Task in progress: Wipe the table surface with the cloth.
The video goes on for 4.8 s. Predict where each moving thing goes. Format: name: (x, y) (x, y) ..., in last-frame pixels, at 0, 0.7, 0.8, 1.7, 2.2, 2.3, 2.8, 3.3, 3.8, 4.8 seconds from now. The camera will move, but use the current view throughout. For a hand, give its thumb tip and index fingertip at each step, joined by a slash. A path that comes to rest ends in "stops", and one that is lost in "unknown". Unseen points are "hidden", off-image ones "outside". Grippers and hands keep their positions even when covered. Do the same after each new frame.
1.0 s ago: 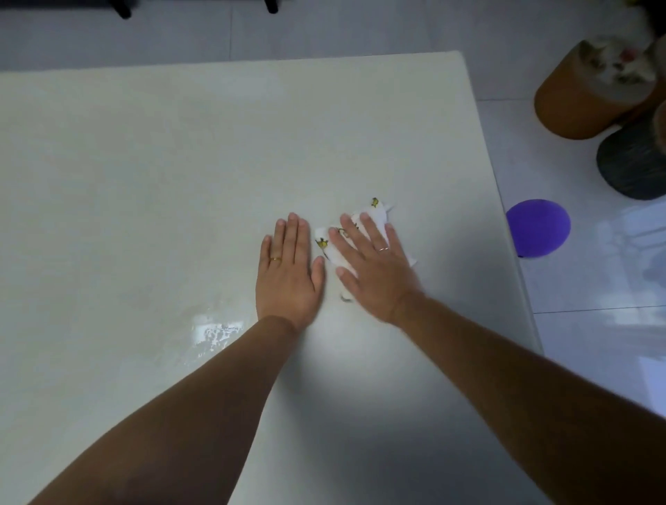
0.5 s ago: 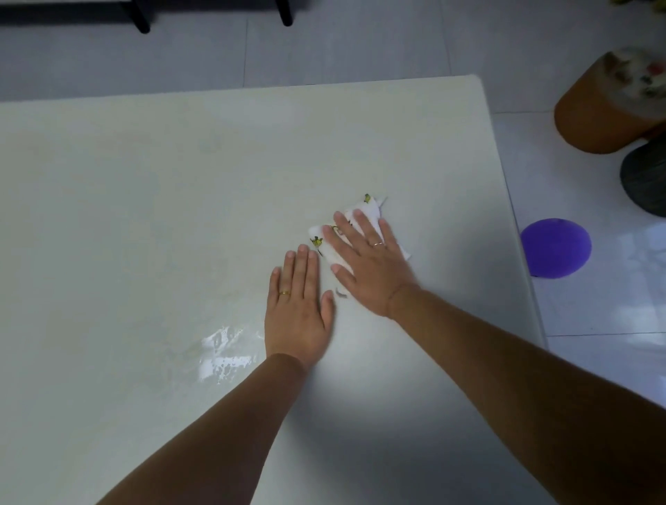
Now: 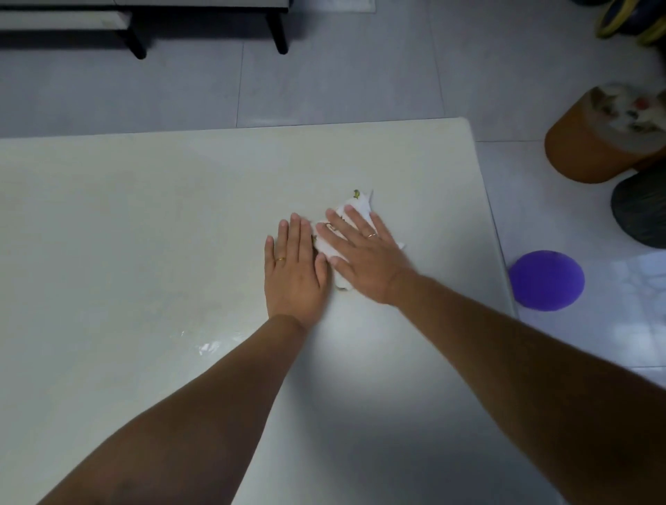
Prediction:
white cloth with yellow giraffe print: (354, 237) (400, 160) (390, 161) (420, 165) (435, 230) (466, 240) (487, 289) (494, 347) (507, 409) outside
left hand: (319, 252)/(301, 218) (326, 252)/(304, 218) (326, 251)/(304, 218) (364, 245)/(340, 210) (365, 246)/(339, 210) (366, 253)/(338, 217) (396, 352)/(374, 310) (396, 351)/(372, 305) (397, 351)/(372, 303) outside/(410, 472)
right hand: (332, 256)/(320, 221) (374, 166)/(380, 136) (361, 160)/(373, 132) (397, 174)/(399, 142) (413, 242)/(416, 205) (439, 247)/(446, 210) (462, 292)/(474, 256) (464, 347)/(484, 310) (472, 407)/(496, 369) outside

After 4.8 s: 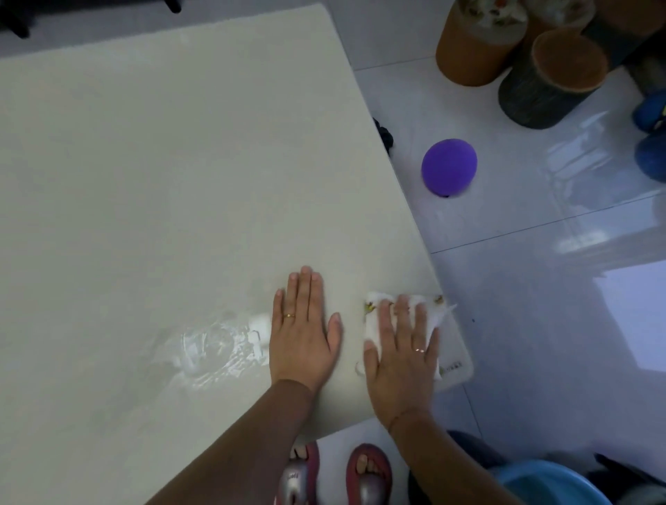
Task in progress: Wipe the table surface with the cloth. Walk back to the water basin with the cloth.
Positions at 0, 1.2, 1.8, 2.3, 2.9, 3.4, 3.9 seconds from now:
white cloth with yellow giraffe print: (403, 333) (469, 387) outside hidden outside outside outside
left hand: (331, 311)/(311, 273) (456, 396)/(434, 379) outside unknown
right hand: (372, 341)/(387, 302) (487, 392)/(486, 384) outside unknown

